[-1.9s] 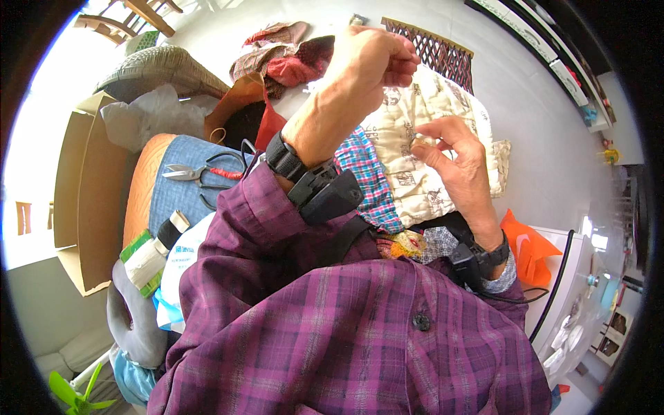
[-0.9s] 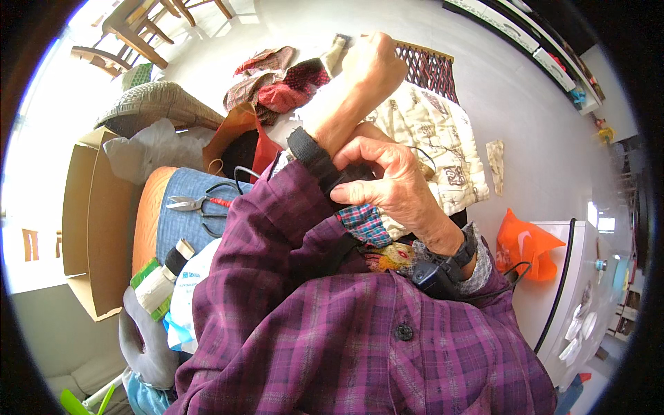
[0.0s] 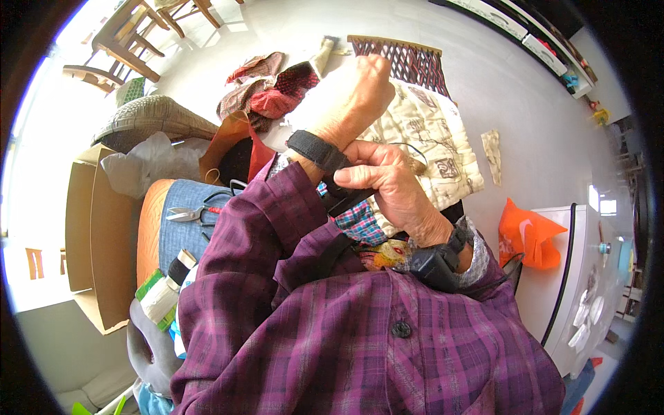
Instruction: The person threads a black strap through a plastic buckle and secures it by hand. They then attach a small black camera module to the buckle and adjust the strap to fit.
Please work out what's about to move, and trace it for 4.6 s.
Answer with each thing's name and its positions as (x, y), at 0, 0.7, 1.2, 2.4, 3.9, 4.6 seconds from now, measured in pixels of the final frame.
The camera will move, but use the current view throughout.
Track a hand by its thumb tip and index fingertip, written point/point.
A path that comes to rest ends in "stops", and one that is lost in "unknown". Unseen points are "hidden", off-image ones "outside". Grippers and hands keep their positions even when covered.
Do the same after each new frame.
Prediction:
black strap with camera module: (334, 174) (353, 173) (356, 187) (351, 215) (335, 263) (312, 215)
left hand: (375, 81)/(371, 80) (358, 92)/(354, 78) (368, 117)/(374, 117) (335, 160)/(333, 151) (421, 244)/(439, 214) (339, 137)/(349, 116)
right hand: (338, 178)/(330, 173) (360, 165)/(359, 156) (356, 183)/(352, 183) (361, 211)/(358, 207) (371, 178)/(346, 173) (348, 158)/(326, 159)

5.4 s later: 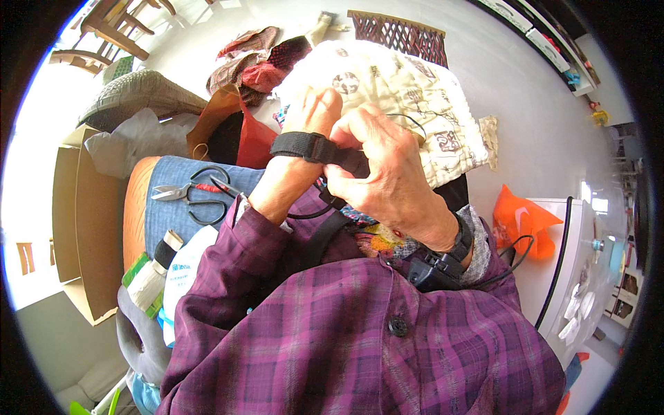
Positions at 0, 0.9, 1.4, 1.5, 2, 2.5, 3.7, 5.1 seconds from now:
black strap with camera module: (327, 154) (323, 176) (338, 242) (342, 241) (328, 228) (336, 216) (330, 140) (337, 136)
left hand: (338, 129)/(336, 107) (344, 168)/(350, 142) (410, 218)/(408, 214) (408, 233)/(405, 226) (420, 230)/(436, 222) (444, 188)/(464, 164) (337, 109)/(327, 98) (347, 121)/(332, 96)
right hand: (337, 162)/(345, 139) (351, 175)/(345, 150) (368, 230)/(315, 191) (355, 221)/(309, 182) (332, 173)/(307, 153) (351, 153)/(332, 142) (351, 152)/(352, 113) (345, 154)/(359, 92)

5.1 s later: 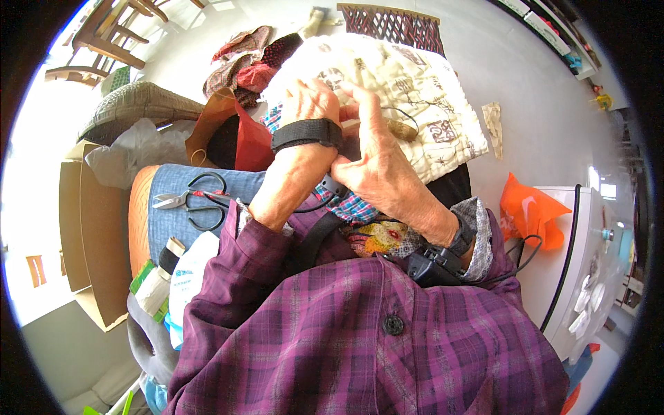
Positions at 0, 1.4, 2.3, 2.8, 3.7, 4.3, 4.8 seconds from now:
black strap with camera module: (327, 137) (330, 173) (342, 162) (347, 177) (342, 186) (346, 190) (339, 180)
left hand: (339, 119)/(320, 95) (338, 149)/(331, 128) (332, 207)/(339, 170) (314, 176)/(314, 161) (319, 173)/(320, 162) (318, 176)/(321, 164) (313, 168)/(318, 158)
right hand: (335, 156)/(345, 90) (350, 170)/(342, 127) (363, 166)/(345, 149) (372, 188)/(359, 166) (328, 174)/(319, 157) (332, 180)/(333, 167) (333, 181)/(333, 152)

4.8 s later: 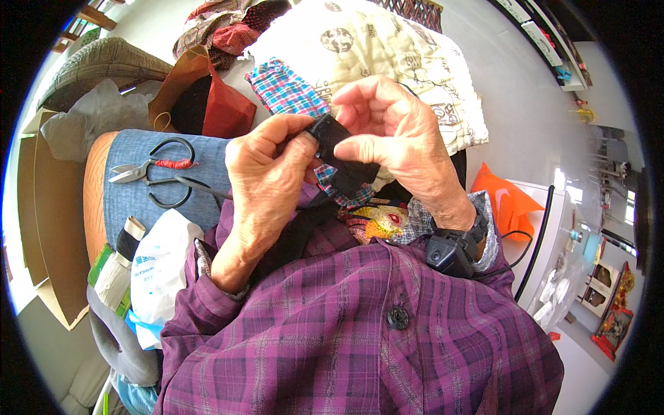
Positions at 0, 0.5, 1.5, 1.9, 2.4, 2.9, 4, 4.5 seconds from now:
black strap with camera module: (342, 154) (339, 148) (346, 160) (346, 160) (346, 157) (346, 160) (344, 163) (349, 167)
left hand: (311, 137)/(317, 125) (311, 136)/(317, 121) (331, 136)/(333, 118) (334, 135)/(332, 123) (335, 131)/(329, 122) (333, 131)/(333, 124) (327, 126)/(337, 128) (343, 134)/(345, 135)
right hand: (337, 155)/(341, 120) (342, 154)/(336, 122) (364, 136)/(345, 121) (364, 125)/(351, 114) (359, 132)/(354, 117) (359, 135)/(355, 118) (359, 127)/(351, 127) (360, 130)/(361, 122)

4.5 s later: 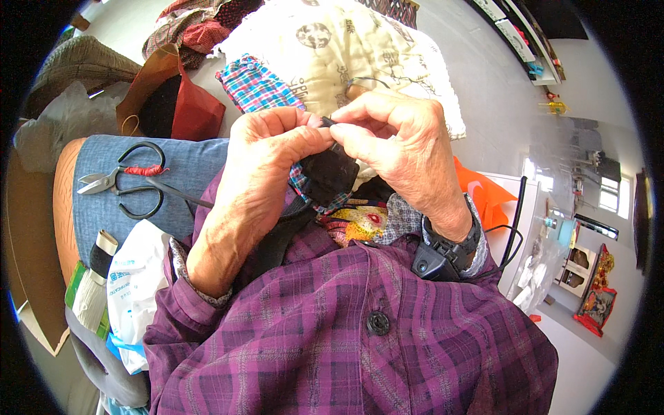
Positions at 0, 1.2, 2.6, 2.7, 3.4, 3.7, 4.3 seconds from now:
black strap with camera module: (330, 167) (341, 173) (353, 174) (352, 179) (362, 173) stops
left hand: (324, 133)/(326, 134) (344, 148)/(340, 149) (359, 167)/(346, 160) (361, 168)/(348, 161) (355, 176)/(346, 169) (350, 178)/(343, 174) (355, 187)/(343, 178)
right hand: (342, 128)/(342, 120) (354, 140)/(356, 146) (374, 147)/(368, 160) (371, 152)/(369, 162) (379, 160)/(387, 167) (379, 163)/(386, 171) (395, 150)/(388, 173)

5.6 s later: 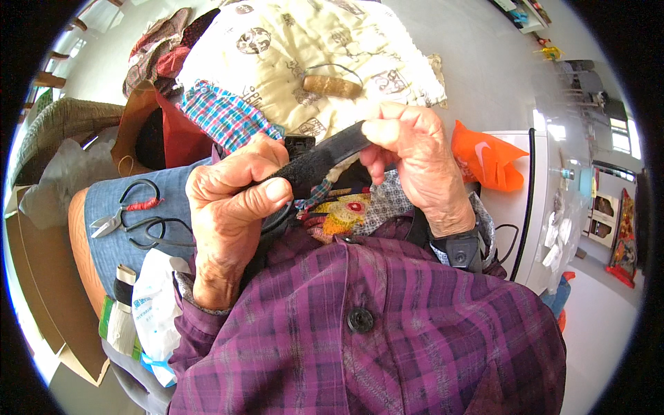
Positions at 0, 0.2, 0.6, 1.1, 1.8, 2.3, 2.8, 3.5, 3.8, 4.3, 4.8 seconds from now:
black strap with camera module: (311, 163) (310, 164) (302, 155) (290, 147) (308, 118) (286, 136) (281, 151) (288, 165) (290, 166) (289, 171) (290, 174)
left hand: (298, 199)/(283, 197) (289, 205)/(277, 198) (257, 187)/(256, 189) (256, 158)/(259, 137) (293, 138)/(289, 101) (276, 169)/(291, 135) (281, 192)/(293, 161) (294, 224)/(301, 174) (298, 223)/(305, 180) (284, 222)/(291, 182) (297, 232)/(305, 196)
right hand: (370, 120)/(367, 136) (374, 122)/(369, 136) (386, 112)/(374, 121) (363, 102)/(355, 125) (322, 94)/(323, 128) (311, 149)/(291, 117) (304, 161)/(291, 136) (274, 144)/(283, 152) (276, 141)/(286, 156) (304, 182)/(277, 154) (301, 176)/(281, 155)

